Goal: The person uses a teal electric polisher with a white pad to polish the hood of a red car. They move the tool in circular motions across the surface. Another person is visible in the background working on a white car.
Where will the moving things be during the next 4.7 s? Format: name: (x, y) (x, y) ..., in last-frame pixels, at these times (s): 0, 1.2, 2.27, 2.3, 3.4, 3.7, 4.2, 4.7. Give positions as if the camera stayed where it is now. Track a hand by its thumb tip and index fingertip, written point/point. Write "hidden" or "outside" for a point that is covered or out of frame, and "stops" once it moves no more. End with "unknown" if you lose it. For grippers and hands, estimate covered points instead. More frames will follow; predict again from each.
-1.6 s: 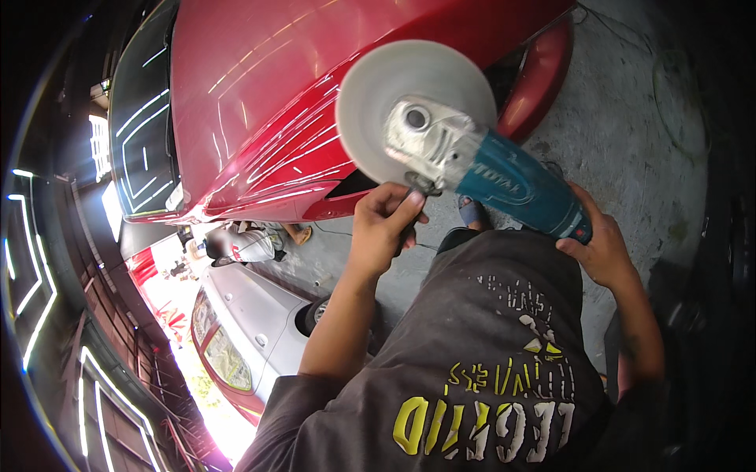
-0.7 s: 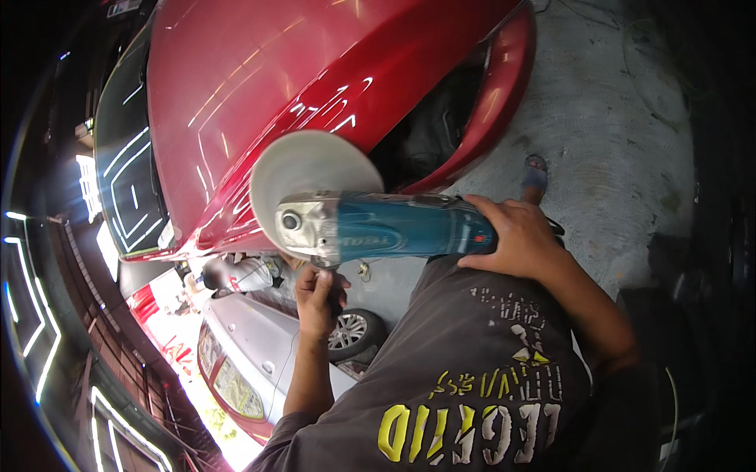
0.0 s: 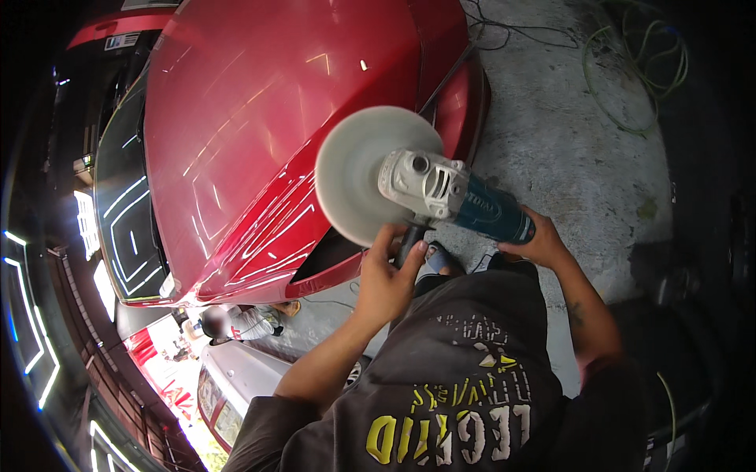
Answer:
teal electric polisher with white pad: (449, 194) (342, 286) (353, 276) (346, 277) (314, 288) (296, 302) (282, 310) (376, 235)
left hand: (424, 241)/(411, 227) (320, 328)/(321, 317) (314, 324)/(317, 311) (310, 325)/(312, 313) (279, 331)/(283, 319) (272, 335)/(275, 324) (264, 338)/(264, 331) (306, 291)/(309, 268)
right hand: (503, 247)/(515, 204) (425, 316)/(421, 266) (429, 326)/(437, 288) (423, 327)/(429, 289) (381, 343)/(384, 312) (358, 341)/(355, 308) (346, 340)/(339, 305) (453, 318)/(474, 299)

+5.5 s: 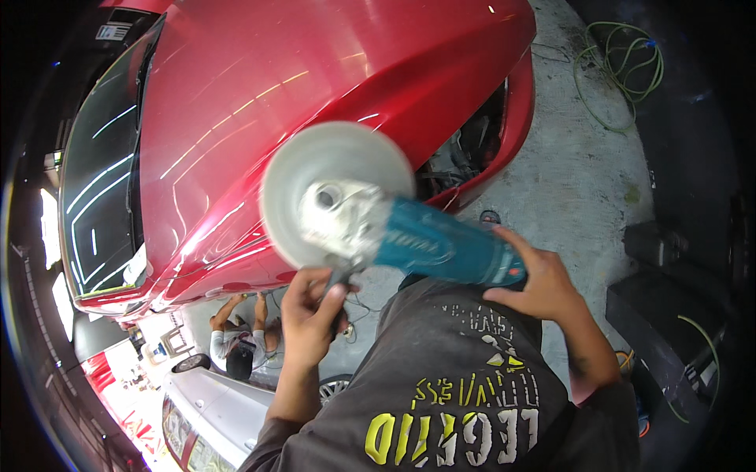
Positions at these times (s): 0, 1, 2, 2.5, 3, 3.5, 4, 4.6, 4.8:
teal electric polisher with white pad: (383, 231) (339, 217) (359, 215) (485, 159) (546, 111) (449, 176) (541, 90) (537, 60) (533, 49)
left hand: (339, 287)/(333, 275) (298, 300)/(303, 286) (332, 289)/(323, 274) (473, 218)/(454, 203) (552, 135)/(533, 128) (447, 222)/(445, 230) (558, 103)/(532, 97) (550, 68)/(529, 69) (531, 57)/(516, 68)
right hand: (492, 294)/(501, 228) (507, 237)/(480, 161) (507, 244)/(494, 185) (583, 190)/(572, 148) (586, 171)/(583, 147) (547, 193)/(527, 156) (570, 165)/(567, 143) (576, 135)/(572, 115) (594, 128)/(586, 106)

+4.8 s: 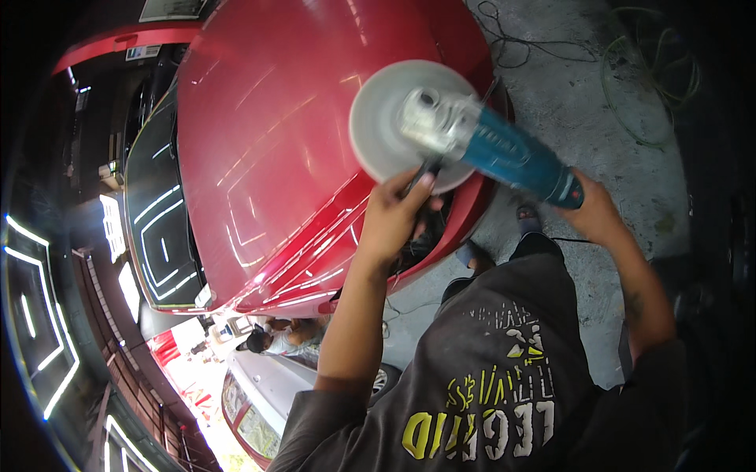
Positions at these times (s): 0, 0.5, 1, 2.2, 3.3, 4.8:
teal electric polisher with white pad: (468, 132) (428, 204) (473, 148) (465, 196) (320, 315) (280, 314)
left hand: (430, 179)/(433, 176) (392, 249)/(396, 240) (427, 187)/(427, 183) (446, 245)/(433, 230) (308, 349)/(307, 337) (265, 349)/(264, 333)
right hand: (557, 210)/(557, 177) (530, 247)/(530, 212) (556, 235)/(560, 204) (535, 237)/(538, 205) (404, 339)/(396, 304) (329, 364)/(353, 342)

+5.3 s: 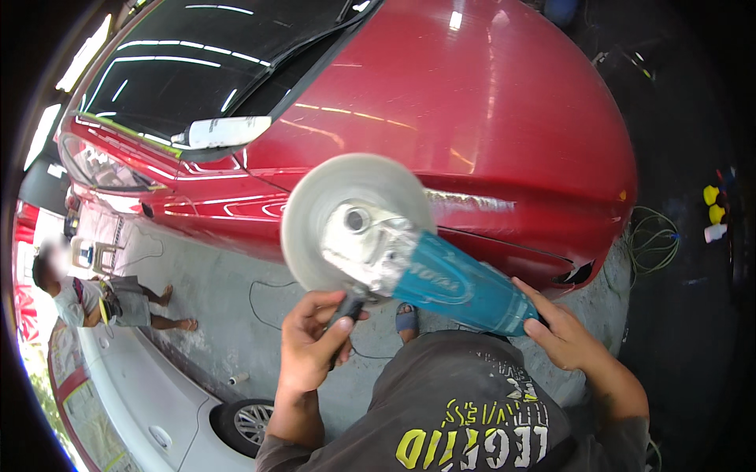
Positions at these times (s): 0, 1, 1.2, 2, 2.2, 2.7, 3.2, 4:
teal electric polisher with white pad: (406, 262) (573, 251) (522, 245) (297, 268) (396, 272) (353, 257) (362, 274) (600, 255)
left hand: (349, 320)/(344, 295) (556, 307)/(543, 286) (490, 315)/(479, 290) (254, 326)/(248, 304) (339, 337)/(333, 310) (298, 314)/(288, 288) (317, 338)/(304, 313) (590, 296)/(573, 281)
right hand: (530, 325)/(522, 281) (640, 301)/(617, 300) (616, 294)/(590, 284) (437, 354)/(437, 271) (514, 344)/(513, 290) (473, 317)/(467, 273) (507, 317)/(495, 271) (660, 301)/(640, 301)

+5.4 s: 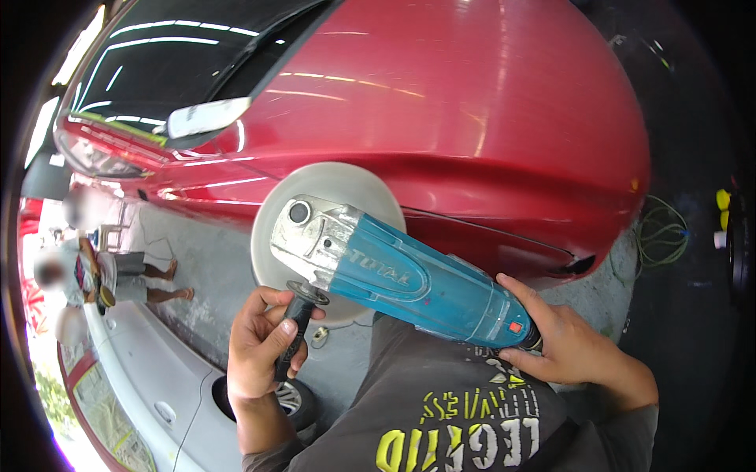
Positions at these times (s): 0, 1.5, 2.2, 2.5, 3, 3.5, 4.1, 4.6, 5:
teal electric polisher with white pad: (366, 258) (407, 291) (577, 264) (506, 253) (310, 237) (410, 256) (404, 250) (353, 251) (256, 251)
left hand: (289, 319)/(288, 296) (344, 339)/(337, 322) (555, 303)/(544, 281) (451, 304)/(442, 276) (257, 293)/(254, 271) (351, 321)/(343, 292) (334, 316)/(337, 290) (291, 317)/(293, 294) (219, 296)/(219, 282)
right hand: (511, 357)/(506, 274) (511, 357)/(512, 296) (614, 330)/(601, 308) (577, 319)/(564, 288) (454, 304)/(450, 254) (527, 340)/(538, 272) (514, 359)/(539, 280) (479, 362)/(503, 277) (380, 331)/(376, 253)

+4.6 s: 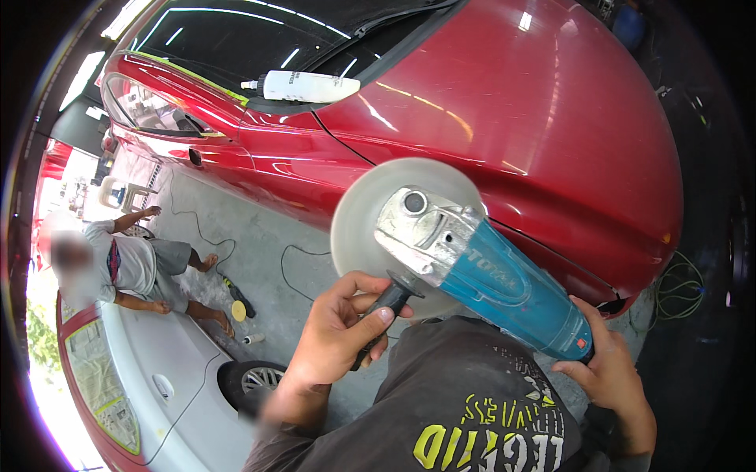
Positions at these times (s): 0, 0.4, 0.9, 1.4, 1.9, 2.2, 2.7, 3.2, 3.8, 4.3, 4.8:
teal electric polisher with white pad: (461, 254) (351, 235) (496, 265) (483, 255) (349, 225) (316, 235) (527, 278) (416, 251) (384, 249) (491, 274) (331, 243)
left hand: (386, 310)/(387, 287) (288, 276)/(289, 261) (429, 322)/(427, 295) (416, 308)/(410, 289) (304, 268)/(295, 254) (270, 271)/(269, 261) (456, 330)/(455, 304) (333, 299)/(339, 276) (303, 290)/(309, 269) (408, 317)/(412, 292) (250, 268)/(257, 251)
right hand: (551, 371)/(576, 298) (469, 335)/(479, 260) (574, 376)/(596, 311) (559, 368)/(578, 306) (459, 311)/(466, 246) (439, 325)/(445, 253) (573, 390)/(600, 334) (523, 374)/(541, 291) (502, 370)/(514, 281) (561, 392)/(588, 318) (438, 357)/(447, 271)

